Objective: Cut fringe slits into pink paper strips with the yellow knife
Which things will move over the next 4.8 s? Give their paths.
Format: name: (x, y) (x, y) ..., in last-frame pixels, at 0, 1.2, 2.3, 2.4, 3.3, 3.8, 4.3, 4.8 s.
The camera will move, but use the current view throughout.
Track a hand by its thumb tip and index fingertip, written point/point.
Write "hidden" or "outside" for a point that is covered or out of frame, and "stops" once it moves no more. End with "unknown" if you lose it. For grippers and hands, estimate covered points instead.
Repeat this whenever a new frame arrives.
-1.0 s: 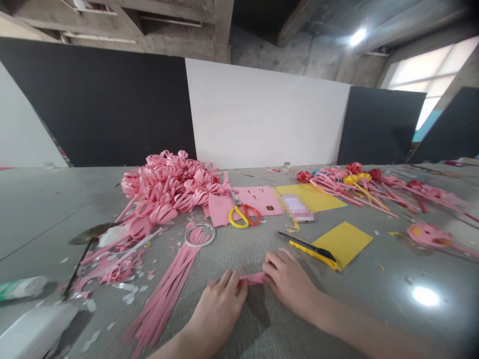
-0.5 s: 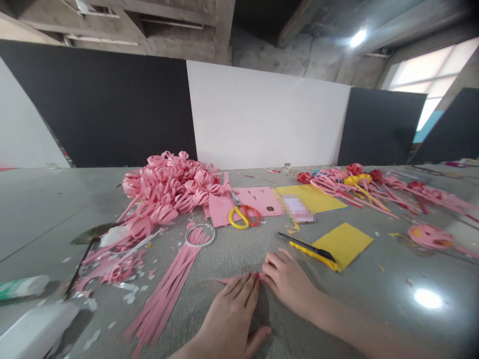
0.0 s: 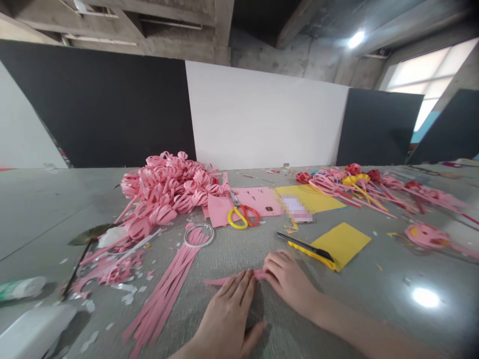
left hand: (266, 325)/(259, 279) (266, 330)/(262, 280) (282, 333)/(273, 279) (283, 335)/(273, 278) unknown
right hand: (264, 272)/(266, 277) (264, 270)/(273, 273) (271, 269)/(280, 271) (271, 269)/(279, 271) (271, 273)/(282, 269) (290, 272)/(296, 265) (274, 271)/(271, 274) (275, 273)/(275, 276)

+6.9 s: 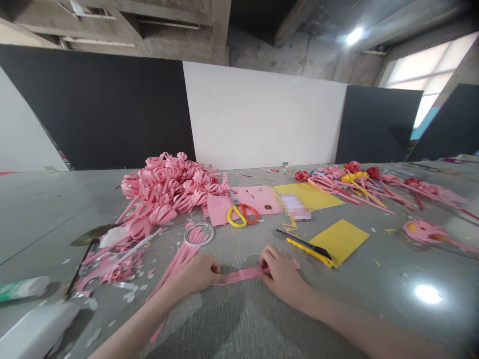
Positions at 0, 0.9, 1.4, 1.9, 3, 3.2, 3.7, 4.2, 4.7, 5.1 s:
left hand: (224, 277)/(215, 283) (207, 281)/(200, 279) (231, 269)/(239, 274) (242, 279)/(245, 280) (247, 277)/(244, 271) (245, 276)/(241, 277) (226, 279)/(224, 281) (202, 270)/(206, 271) (270, 313)/(256, 274) (268, 312)/(255, 274)

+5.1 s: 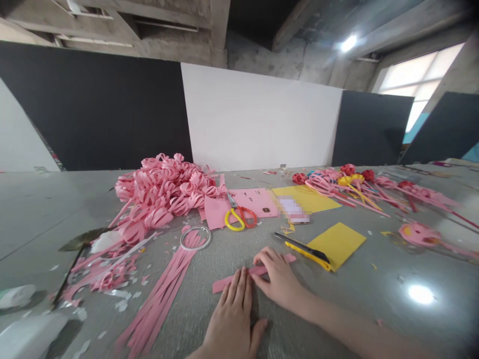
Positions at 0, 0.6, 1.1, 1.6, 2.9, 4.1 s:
left hand: (267, 319)/(253, 279) (267, 317)/(253, 278) (265, 313)/(247, 281) (265, 312)/(253, 280) (270, 321)/(265, 279) (269, 319)/(265, 277)
right hand: (260, 274)/(257, 268) (275, 269)/(268, 260) (265, 268)/(264, 269) (265, 268)/(267, 272) (265, 267)/(268, 267) (293, 268)/(279, 260)

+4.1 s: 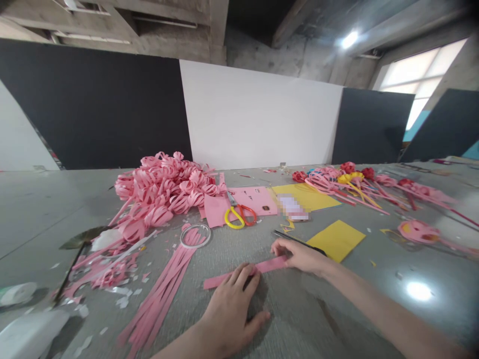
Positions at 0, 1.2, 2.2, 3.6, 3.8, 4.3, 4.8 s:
yellow and black utility knife: (305, 245) (305, 245) (305, 245) (302, 247) (294, 235) (280, 235) (272, 237)
left hand: (268, 315)/(264, 274) (260, 312)/(265, 314) (226, 277)/(236, 276) (241, 294)/(251, 283) stops
right hand: (292, 265)/(279, 257) (274, 264)/(258, 272) (265, 282)/(252, 279) (311, 253)/(307, 249) (300, 242)/(297, 239) (289, 251)/(278, 236) (285, 240)/(277, 234)

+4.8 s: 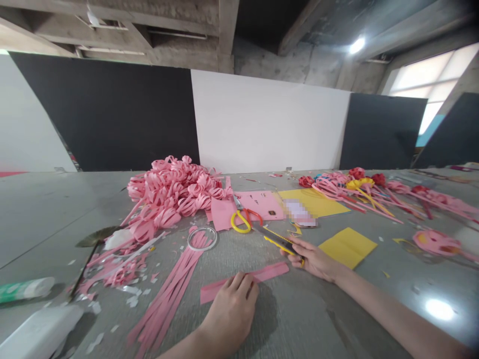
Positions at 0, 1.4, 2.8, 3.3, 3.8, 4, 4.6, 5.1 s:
pink paper strip: (250, 278) (236, 289) stops
yellow and black utility knife: (279, 242) (291, 246) (304, 245) (301, 266) (301, 267) (302, 267) (304, 266) (306, 266)
left hand: (247, 301)/(259, 289) (258, 306)/(275, 294) (256, 307)/(271, 290) stops
right hand: (293, 246)/(284, 240) (295, 237)/(291, 243) (298, 236)/(297, 242) (277, 276)/(285, 271) (277, 276)/(285, 272) (277, 276)/(285, 272) (280, 275)/(289, 272) (283, 276)/(292, 272)

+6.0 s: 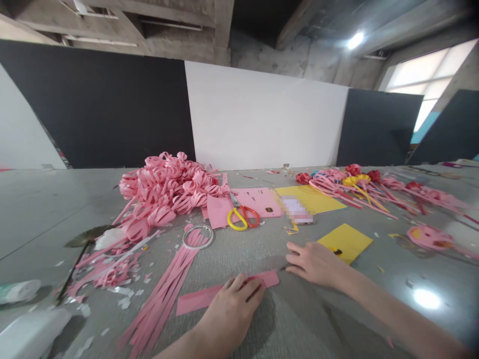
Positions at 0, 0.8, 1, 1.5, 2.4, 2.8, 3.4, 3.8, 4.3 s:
pink paper strip: (231, 291) (246, 291) (245, 298) (245, 308) (246, 312) (240, 321) (241, 316) (236, 314) (228, 307)
yellow and black utility knife: (313, 260) (300, 294) (299, 300) (297, 301) (296, 304) (296, 304) (296, 304) (299, 296) (304, 286)
left hand: (251, 304)/(268, 289) (251, 279)/(253, 279) (259, 280)/(261, 287) (268, 278)/(265, 292) (269, 282)/(266, 296) (271, 281)/(266, 295) (270, 280)/(268, 291) (262, 289)/(262, 285) (257, 312)/(270, 301)
right hand: (288, 268)/(297, 267) (268, 276)/(275, 280) (265, 282)/(272, 284) (264, 293)/(277, 298) (264, 295)/(279, 304) (263, 296)/(279, 304) (263, 297)/(273, 306) (267, 280)/(270, 288) (281, 278)/(275, 267)

